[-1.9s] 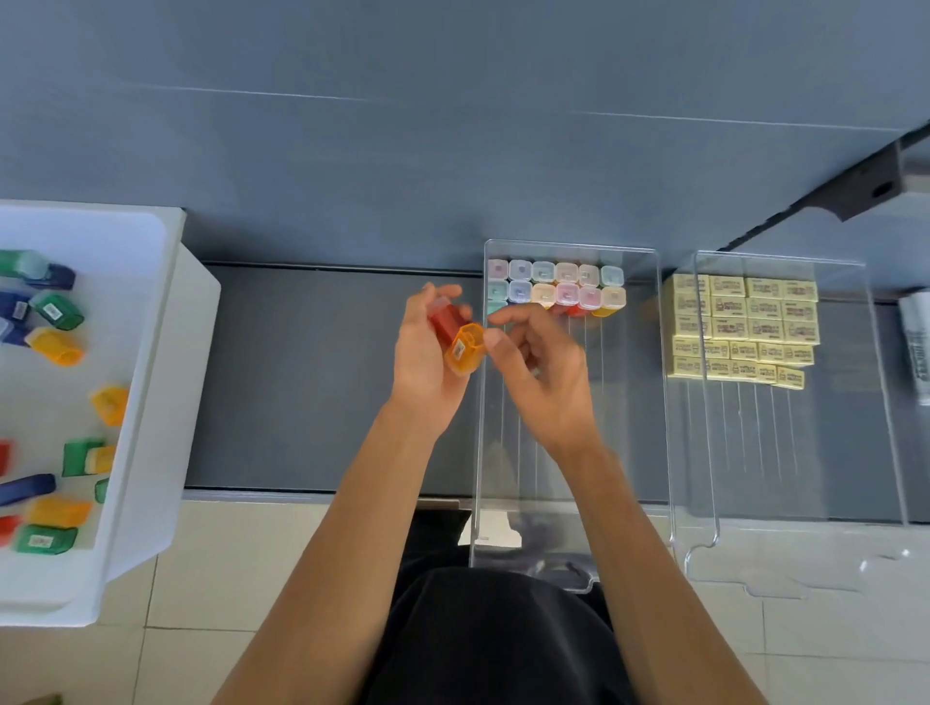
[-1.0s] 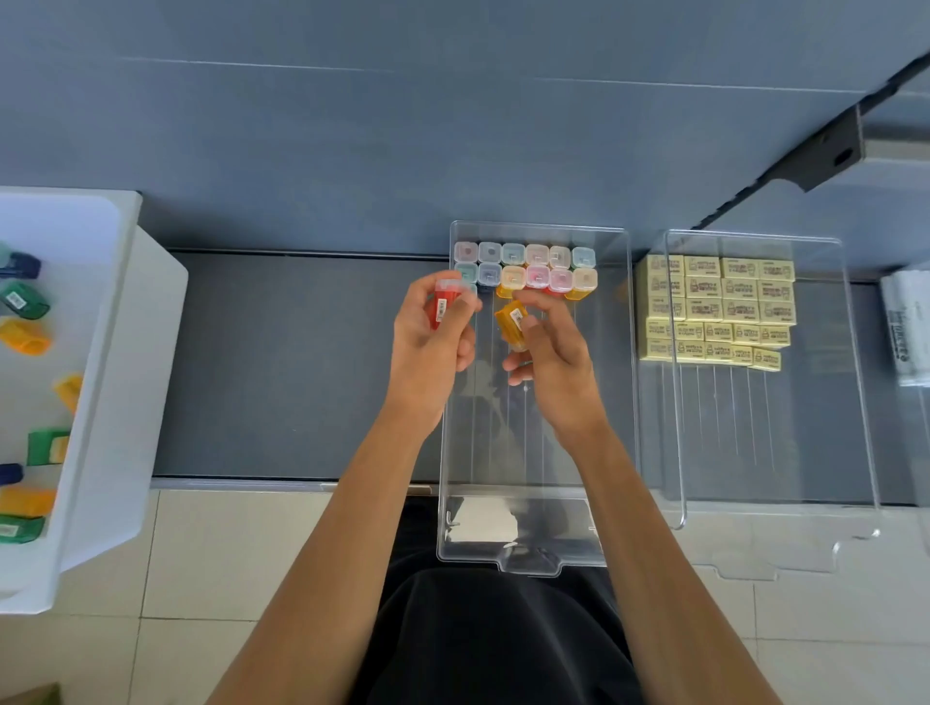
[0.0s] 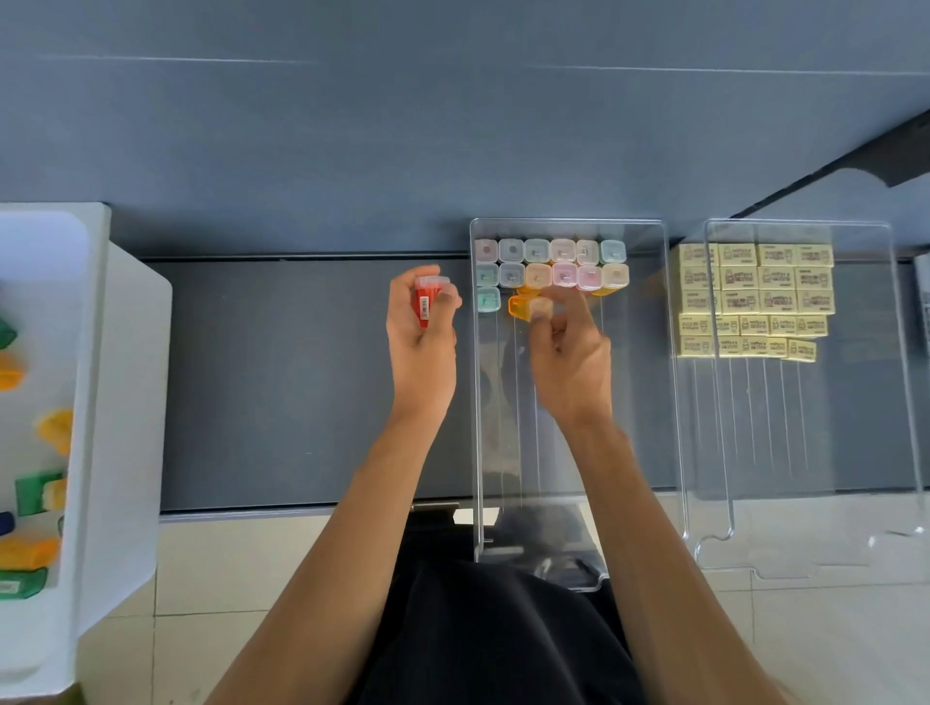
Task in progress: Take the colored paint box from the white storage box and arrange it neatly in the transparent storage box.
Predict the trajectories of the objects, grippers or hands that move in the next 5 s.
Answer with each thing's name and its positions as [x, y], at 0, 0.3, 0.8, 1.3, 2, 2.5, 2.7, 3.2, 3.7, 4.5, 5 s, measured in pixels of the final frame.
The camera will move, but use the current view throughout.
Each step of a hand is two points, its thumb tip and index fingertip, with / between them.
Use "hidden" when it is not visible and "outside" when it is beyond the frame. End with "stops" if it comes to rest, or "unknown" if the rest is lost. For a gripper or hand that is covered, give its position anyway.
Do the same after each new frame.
yellow paint box: [529, 307] [528, 297] [519, 296] stops
red paint box: [429, 298] [434, 290] [423, 299] [418, 314] [454, 323] [524, 336] [532, 337] [548, 327] [549, 302] [537, 297] [537, 297]
left hand: [450, 286]/[443, 275] [456, 279]/[448, 261] [444, 293]/[437, 277] [439, 305]/[430, 291] [471, 311]/[490, 314] [528, 360]/[515, 300] [544, 373]/[530, 310] [549, 359]/[541, 308] [474, 316]/[466, 266] [454, 335]/[464, 303] [424, 399]/[416, 345]
right hand: [542, 306]/[538, 296] [532, 292]/[543, 294] [522, 288]/[530, 297] [514, 294]/[515, 305] [538, 332]/[520, 342] [547, 350]/[528, 335] [553, 348]/[542, 331] [563, 333]/[531, 322] [548, 306]/[553, 292] [554, 315]/[555, 298] [495, 366]/[500, 326]

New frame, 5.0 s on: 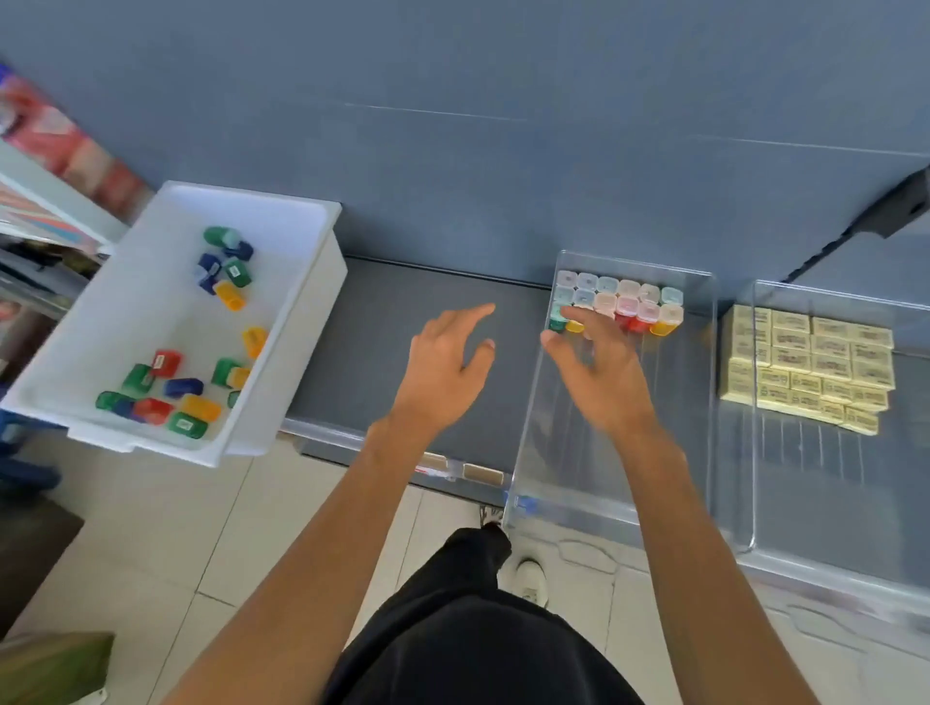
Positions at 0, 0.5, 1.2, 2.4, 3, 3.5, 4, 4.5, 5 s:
green paint box: [221, 237] [221, 237] [221, 237] [221, 237] [243, 271] [241, 270] [229, 266] [217, 262] [217, 262]
green paint box: [237, 272] [237, 272] [237, 272] [237, 272] [226, 300] [222, 304] [217, 307] [218, 306] [212, 288]
yellow paint box: [254, 340] [254, 340] [254, 340] [254, 340] [254, 340] [254, 340] [254, 340] [251, 319] [253, 319]
left hand: [486, 343]/[488, 315] [228, 432]/[226, 378] [12, 412]/[20, 368] [230, 287]/[197, 236] [223, 285]/[232, 266] [231, 282]/[240, 279] [235, 304]/[239, 273] [235, 311]/[231, 280] [232, 302]/[211, 261]
right hand: [544, 333]/[554, 312] [282, 379]/[289, 341] [79, 381]/[99, 338] [217, 264]/[231, 250] [232, 257]/[236, 244] [236, 266]/[247, 253] [238, 265]/[247, 254] [242, 287]/[252, 274] [246, 287]/[255, 275]

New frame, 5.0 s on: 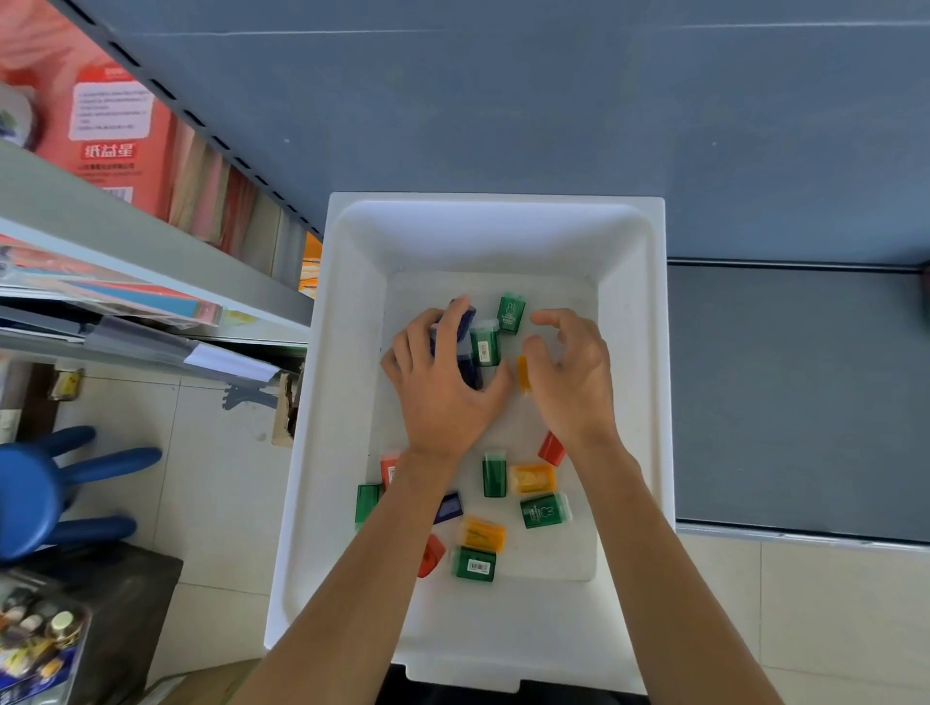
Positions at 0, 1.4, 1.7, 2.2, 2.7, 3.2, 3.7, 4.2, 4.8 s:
yellow paint box: [486, 405] [486, 405] [486, 405] [486, 405] [488, 401] [478, 389] [483, 407] [475, 370] [390, 484]
navy blue paint box: hidden hidden hidden hidden [458, 348] [474, 358] [479, 374] [465, 346] [415, 473]
green paint box: [485, 345] [453, 300] stops
yellow paint box: [523, 372] hidden hidden [534, 367] [543, 368] [534, 368] [525, 367] stops
left hand: [503, 357]/[463, 302] [477, 351]/[458, 344] [483, 354]/[458, 349] [465, 362]/[459, 348] [509, 392]/[473, 343] [510, 380]/[473, 347] [512, 403]/[476, 364] [499, 361]/[482, 334] [431, 398]/[465, 437]
right hand: [535, 337]/[531, 313] [529, 355]/[521, 330] [530, 366]/[525, 338] [527, 365]/[529, 326] [531, 349]/[534, 329] [537, 351]/[530, 335] [538, 344]/[525, 336] [534, 347]/[519, 336] [487, 461]/[483, 436]

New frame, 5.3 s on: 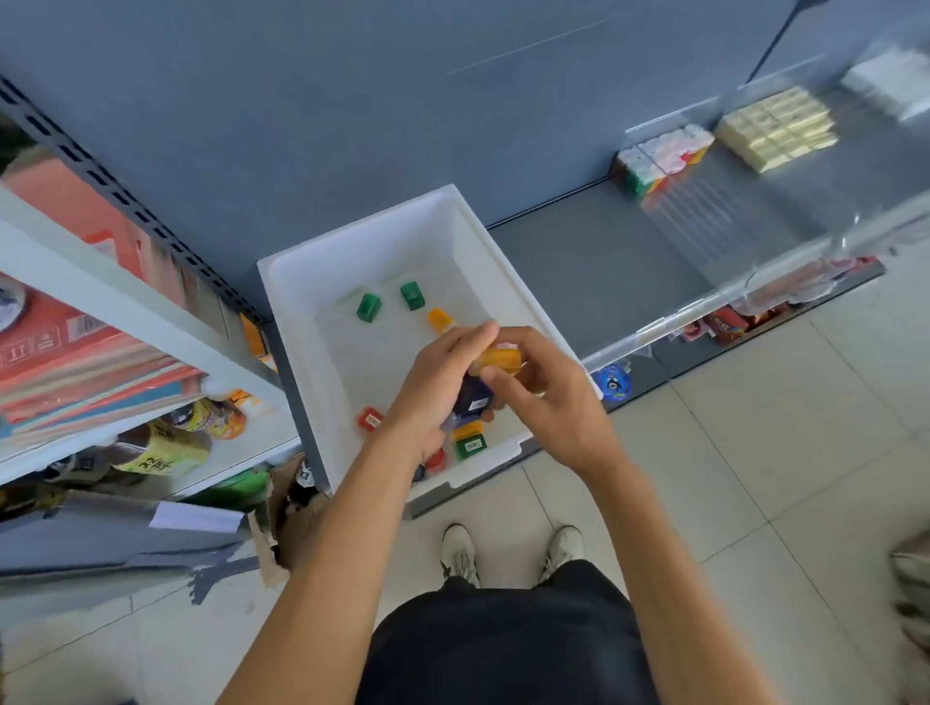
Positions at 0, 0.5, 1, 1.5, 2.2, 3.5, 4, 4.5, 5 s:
yellow paint box: [497, 359] [837, 345] [874, 233] [808, 148] [710, 155] [693, 168] stops
navy blue paint box: [472, 395] [741, 395] [797, 293] [774, 201] [738, 141] [729, 171] [754, 158] [738, 167] [736, 168]
navy blue paint box: hidden [742, 346] [795, 248] [762, 168] [724, 140] hidden [726, 173] [714, 183] [709, 175]
navy blue paint box: hidden hidden hidden hidden [745, 161] [737, 192] [748, 196] [742, 204] [736, 195]
left hand: [493, 318]/[505, 345] [775, 351]/[773, 366] [833, 236]/[818, 261] [782, 157]/[785, 173] [727, 125]/[735, 131] [716, 152]/[724, 168] [733, 163]/[744, 167] [738, 177]/[733, 172] [728, 164]/[726, 165]
right hand: [486, 364]/[479, 341] [815, 332]/[794, 346] [861, 248]/[849, 230] [805, 154]/[790, 141] [712, 164]/[712, 149] [747, 149]/[736, 147] [760, 143]/[750, 163] [747, 153]/[739, 166] [743, 148]/[737, 151]

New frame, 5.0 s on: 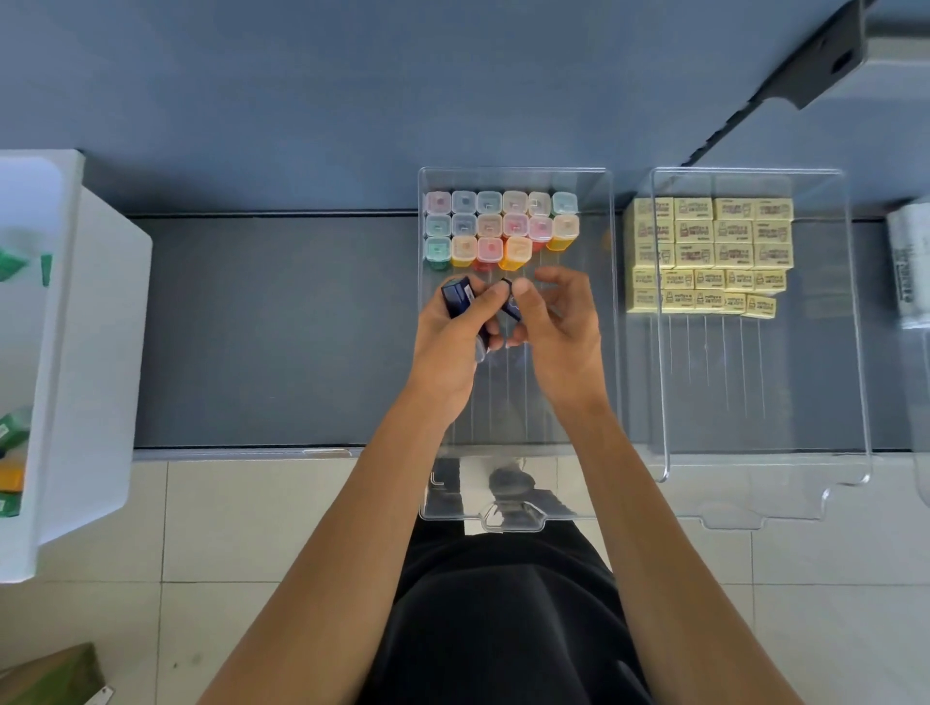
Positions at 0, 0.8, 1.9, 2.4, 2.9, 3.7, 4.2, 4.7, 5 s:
navy blue paint box: [509, 304] [557, 272] [542, 253] stops
navy blue paint box: [459, 298] [474, 287] [504, 287] [502, 270] [502, 256] [496, 257] [541, 262] [543, 297] [535, 306]
navy blue paint box: [478, 346] [487, 338] [494, 341] [492, 325] [492, 312] [486, 311] [507, 336] [499, 342] [494, 345]
left hand: [502, 291]/[491, 295] [489, 291]/[493, 297] [491, 282]/[515, 292] [493, 265]/[514, 266] [494, 250]/[515, 253] [487, 254]/[509, 255] [535, 276]/[534, 262] [519, 287]/[519, 275] [534, 298]/[529, 287]
right hand: [523, 282]/[529, 277] [558, 281]/[563, 260] [544, 298]/[536, 285] [543, 249]/[559, 225] [533, 255]/[536, 233] [540, 256]/[564, 221] [564, 273]/[551, 262] [559, 298]/[559, 285] [526, 322]/[544, 304]

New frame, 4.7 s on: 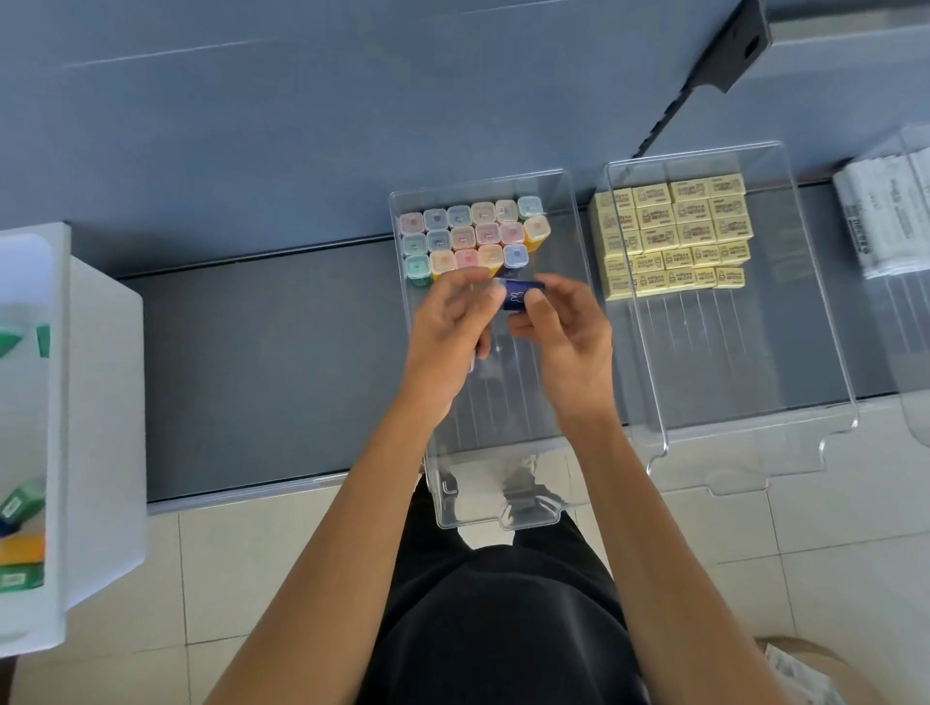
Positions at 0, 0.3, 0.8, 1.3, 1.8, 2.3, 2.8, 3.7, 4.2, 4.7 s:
navy blue paint box: [517, 294] [511, 303] [527, 306] [535, 263] [538, 248] stops
navy blue paint box: [483, 343] [479, 346] [473, 352] [459, 322] [467, 323] [466, 322] [467, 320] [479, 296] [411, 309] [428, 297]
left hand: [494, 288]/[493, 277] [510, 297]/[503, 286] [483, 289]/[499, 283] [474, 269]/[487, 261] [480, 273]/[494, 264] [476, 272]/[494, 264] [475, 269]/[490, 261] [476, 317]/[478, 288] [424, 326]/[401, 309] [401, 317]/[388, 300]
right hand: [532, 293]/[531, 280] [506, 320]/[520, 300] [522, 306]/[537, 308] [529, 271]/[545, 275] [540, 260]/[553, 250] [529, 259]/[556, 219] [537, 260]/[538, 234] [502, 300]/[496, 277] [428, 309]/[426, 295] [437, 287]/[447, 282]

